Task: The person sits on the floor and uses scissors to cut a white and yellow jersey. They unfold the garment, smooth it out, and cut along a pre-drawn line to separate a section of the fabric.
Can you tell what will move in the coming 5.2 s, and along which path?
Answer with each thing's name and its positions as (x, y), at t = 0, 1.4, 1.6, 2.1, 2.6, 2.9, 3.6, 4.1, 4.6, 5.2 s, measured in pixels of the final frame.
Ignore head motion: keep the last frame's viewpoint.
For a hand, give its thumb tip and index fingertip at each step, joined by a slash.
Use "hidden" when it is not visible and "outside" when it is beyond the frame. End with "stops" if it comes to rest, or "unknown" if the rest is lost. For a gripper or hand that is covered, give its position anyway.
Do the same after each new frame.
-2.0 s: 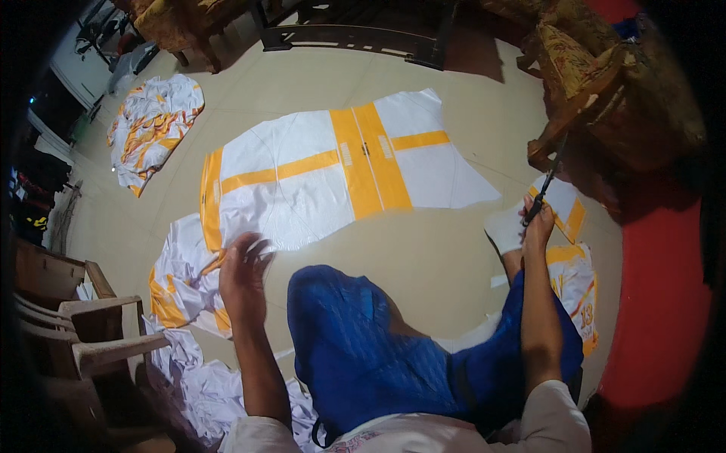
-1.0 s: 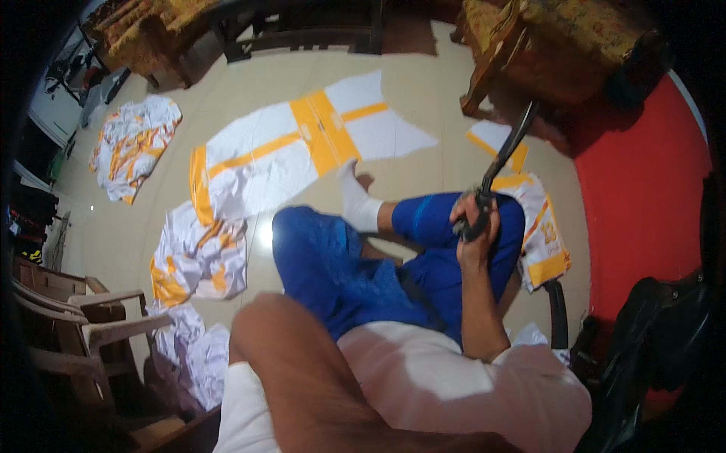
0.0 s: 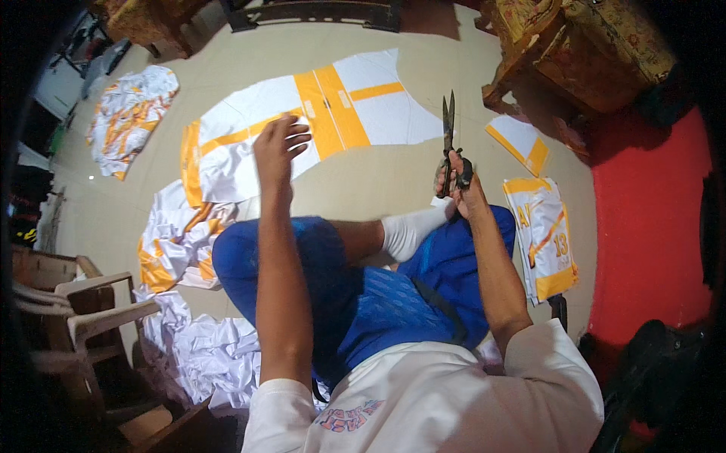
large black scissors: (449, 151) (411, 176) (406, 174) (408, 177) (405, 177) (405, 171) (405, 165) (406, 163) (405, 157) (408, 163)
left hand: (287, 116)/(298, 121) (377, 144)/(359, 127) (376, 143)/(358, 126) unknown
right hand: (453, 155)/(446, 171) (401, 188)/(409, 199) (397, 186)/(405, 196) (398, 189)/(407, 196) (394, 189)/(403, 199) (395, 181)/(404, 194) (395, 174)/(404, 187) (395, 170)/(405, 183) (397, 162)/(403, 176) (397, 172)/(407, 184)

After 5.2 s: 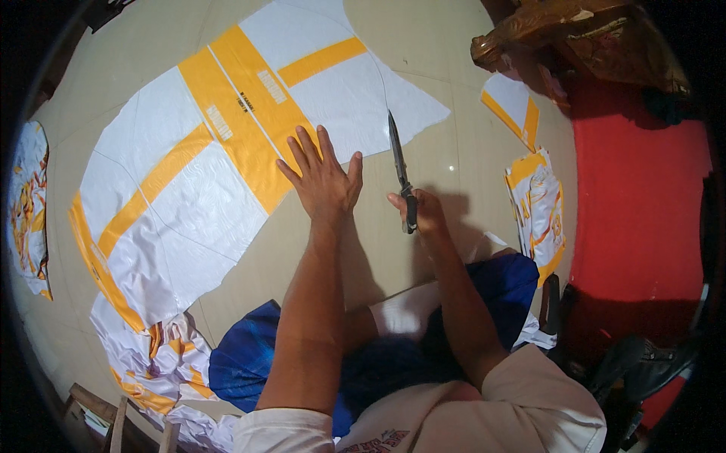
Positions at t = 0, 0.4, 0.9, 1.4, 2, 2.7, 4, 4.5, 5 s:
large black scissors: (402, 178) (400, 164) (397, 164) (397, 153) (395, 142) (399, 136) (405, 115) (404, 109) (406, 104)
right hand: (388, 195)/(405, 209) (387, 178)/(399, 193) (382, 180)/(401, 193) (386, 165)/(399, 181) (385, 154)/(392, 170) (387, 145)/(401, 163) (397, 133)/(415, 141) (399, 125)/(414, 135) (399, 119)/(417, 129)

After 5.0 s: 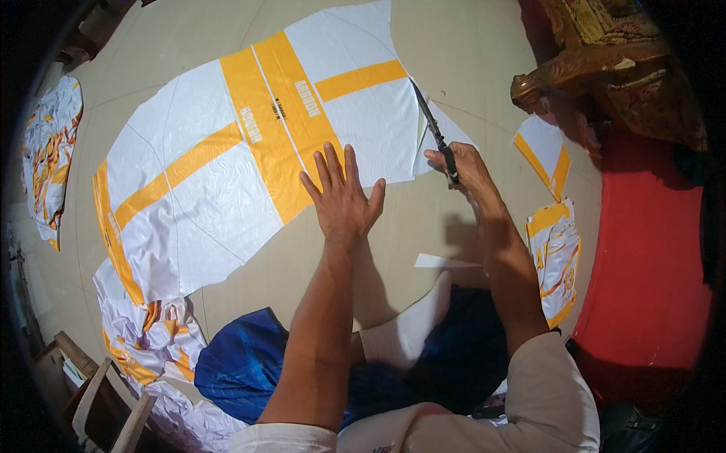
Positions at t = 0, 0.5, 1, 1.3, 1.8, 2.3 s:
large black scissors: (438, 137) (435, 125) (435, 129) (436, 124) (437, 123) (432, 109)
right hand: (428, 152)/(445, 164) (427, 139)/(445, 150) (425, 142)/(444, 153) (429, 136)/(446, 151) (427, 136)/(448, 146) (426, 125)/(439, 137)

